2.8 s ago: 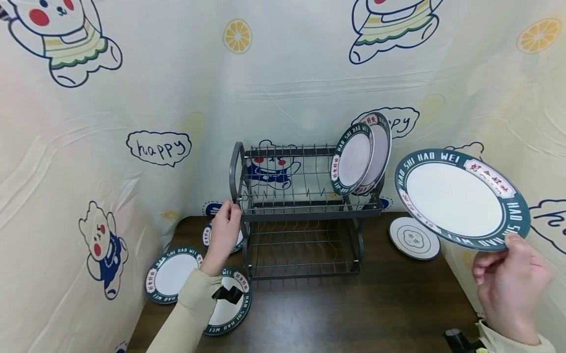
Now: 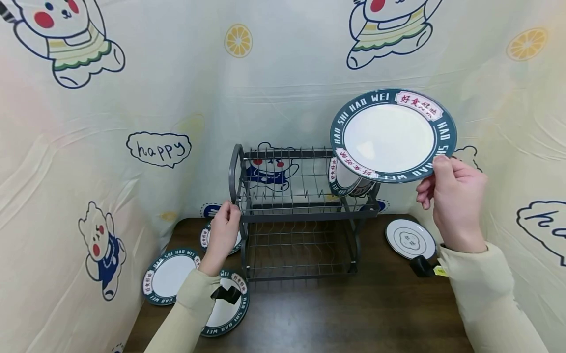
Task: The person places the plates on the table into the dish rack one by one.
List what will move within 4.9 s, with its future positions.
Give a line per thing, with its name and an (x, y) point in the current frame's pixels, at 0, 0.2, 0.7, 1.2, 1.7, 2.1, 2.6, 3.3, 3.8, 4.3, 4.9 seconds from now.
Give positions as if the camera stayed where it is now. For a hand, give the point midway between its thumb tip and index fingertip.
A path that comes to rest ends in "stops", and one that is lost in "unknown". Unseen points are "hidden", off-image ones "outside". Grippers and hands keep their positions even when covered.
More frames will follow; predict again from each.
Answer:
large white plate with green lettered rim: (394, 136) (386, 134) (374, 134) (362, 137) (355, 143) (351, 145) (348, 148) (341, 152) (338, 153) (336, 155) (336, 157)
right hand: (422, 163) (414, 160) (399, 157) (386, 155) (378, 158) (375, 160) (368, 162) (357, 163) (349, 162) (346, 164) (345, 165)

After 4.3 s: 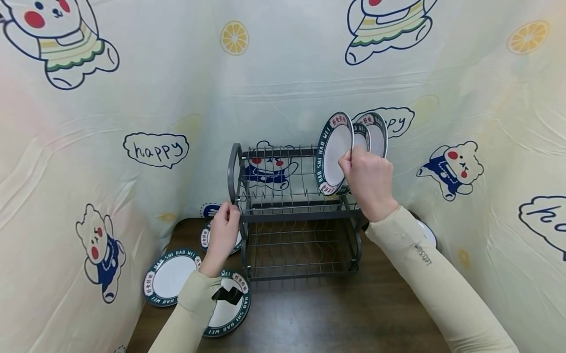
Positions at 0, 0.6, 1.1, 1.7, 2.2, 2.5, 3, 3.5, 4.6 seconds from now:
right hand: (346, 162) (345, 163) (343, 165) (352, 171) (366, 184) (376, 193) (392, 207) (407, 221) (423, 232)

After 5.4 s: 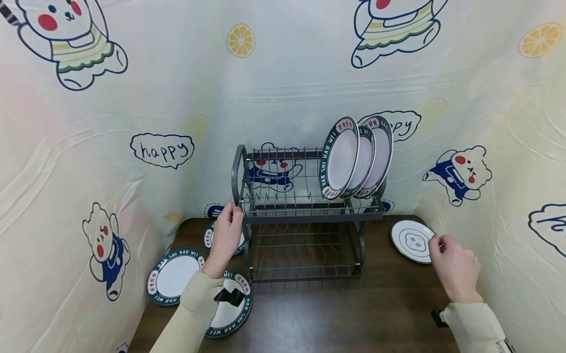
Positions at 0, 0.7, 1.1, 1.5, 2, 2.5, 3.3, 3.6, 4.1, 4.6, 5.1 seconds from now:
right hand: (431, 244) (433, 252) (433, 253) (433, 256) (433, 258) (430, 262) (424, 268) (421, 270) (415, 272) stops

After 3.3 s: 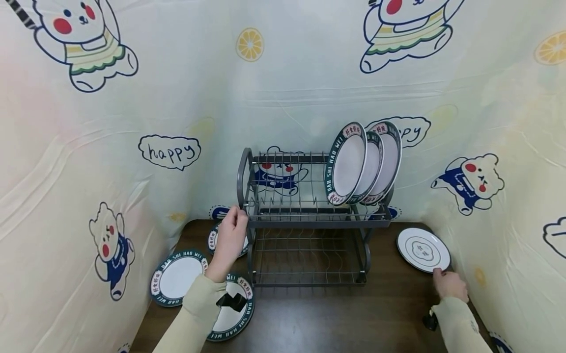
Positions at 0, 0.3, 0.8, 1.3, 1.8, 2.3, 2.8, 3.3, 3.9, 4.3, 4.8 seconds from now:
white plate with thin blue rim and center emblem: (424, 250) (424, 250) (424, 250) (423, 250) (423, 250) (423, 252) (423, 255) (425, 259) (424, 261) (420, 264) (419, 264)
right hand: (432, 277) (429, 280) (422, 281) (419, 280) (418, 279) (418, 280) (420, 283) (422, 284) (422, 285) stops

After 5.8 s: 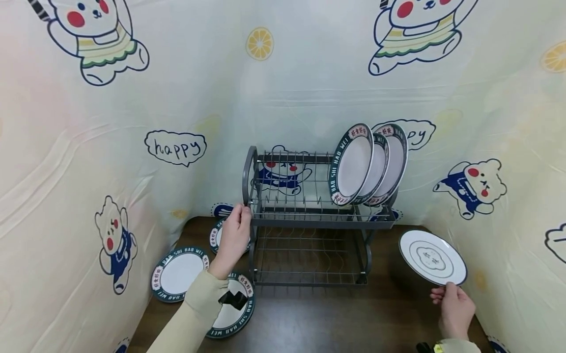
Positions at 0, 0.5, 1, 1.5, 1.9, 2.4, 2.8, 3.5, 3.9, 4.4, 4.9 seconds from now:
white plate with thin blue rim and center emblem: (432, 258) (438, 250) (445, 243) (459, 235) (471, 228) (474, 221) (476, 216) (454, 195) (430, 179) (398, 165) (379, 156)
right hand: (437, 286) (444, 280) (458, 273) (479, 269) (498, 262) (507, 258) (513, 256) (497, 233) (473, 208) (439, 193) (413, 176)

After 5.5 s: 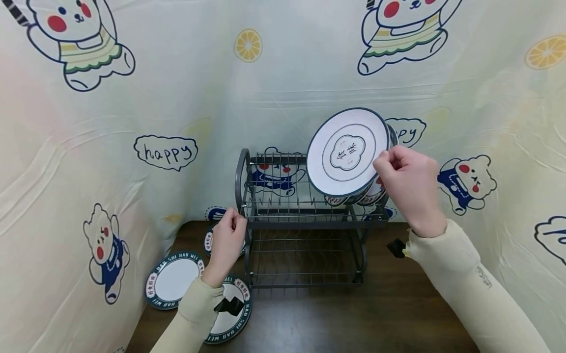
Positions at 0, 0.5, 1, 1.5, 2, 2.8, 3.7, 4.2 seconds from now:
white plate with thin blue rim and center emblem: (348, 152) (337, 156) (333, 158) (329, 163) (324, 168) (323, 167) (328, 169) (330, 169)
right hand: (376, 163) (356, 162) (346, 165) (341, 167) (333, 169) (328, 166) (334, 169) (336, 170)

